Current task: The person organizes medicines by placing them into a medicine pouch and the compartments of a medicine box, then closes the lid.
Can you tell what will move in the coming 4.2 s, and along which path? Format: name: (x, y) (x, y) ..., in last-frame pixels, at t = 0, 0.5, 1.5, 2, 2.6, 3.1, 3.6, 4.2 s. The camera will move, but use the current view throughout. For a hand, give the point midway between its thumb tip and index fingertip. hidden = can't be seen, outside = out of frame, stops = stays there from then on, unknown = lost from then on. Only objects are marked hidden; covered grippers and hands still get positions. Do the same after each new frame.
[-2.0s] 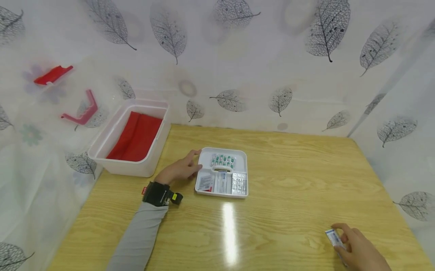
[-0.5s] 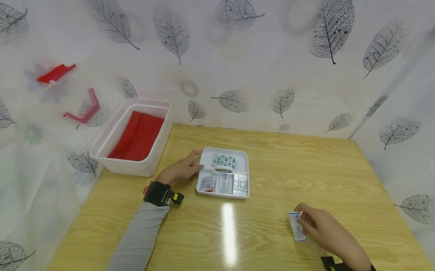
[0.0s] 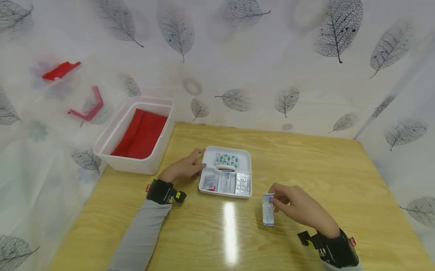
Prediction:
small white and blue medicine packet: (268, 209) (246, 184) (222, 176) (224, 177) (151, 116) stops
left hand: (205, 158) (205, 158) (205, 158) (205, 158) (205, 158) (205, 158) (208, 156) (220, 176)
right hand: (269, 201) (248, 182) (228, 172) (229, 171) (236, 168) (257, 156) (273, 165) (258, 174)

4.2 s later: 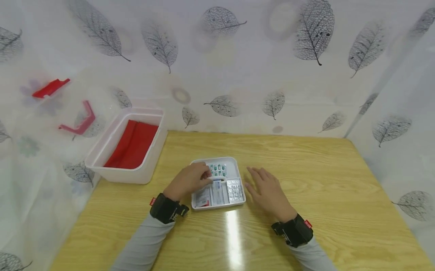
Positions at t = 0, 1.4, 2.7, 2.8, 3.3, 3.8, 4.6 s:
white compartment tray: (217, 182) (131, 139) (117, 141) (118, 141) (122, 144) (121, 144) (125, 147)
left hand: (211, 181) (142, 139) (130, 143) (131, 142) (133, 144) (134, 147) (80, 159)
right hand: (247, 177) (175, 172) (151, 149) stops

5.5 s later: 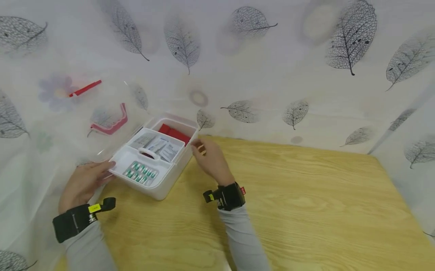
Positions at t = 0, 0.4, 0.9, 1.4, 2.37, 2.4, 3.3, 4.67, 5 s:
plastic medicine box with clear lid and red handle: (156, 156) (167, 167) (176, 178) (187, 183) (251, 202) (253, 203) (256, 203) stops
left hand: (111, 161) (121, 167) (127, 173) (142, 172) (210, 170) (212, 171) (216, 165) (213, 144) unknown
right hand: (190, 147) (215, 140) (222, 150) (234, 161) (297, 194) (298, 194) (301, 184) (297, 188) unknown

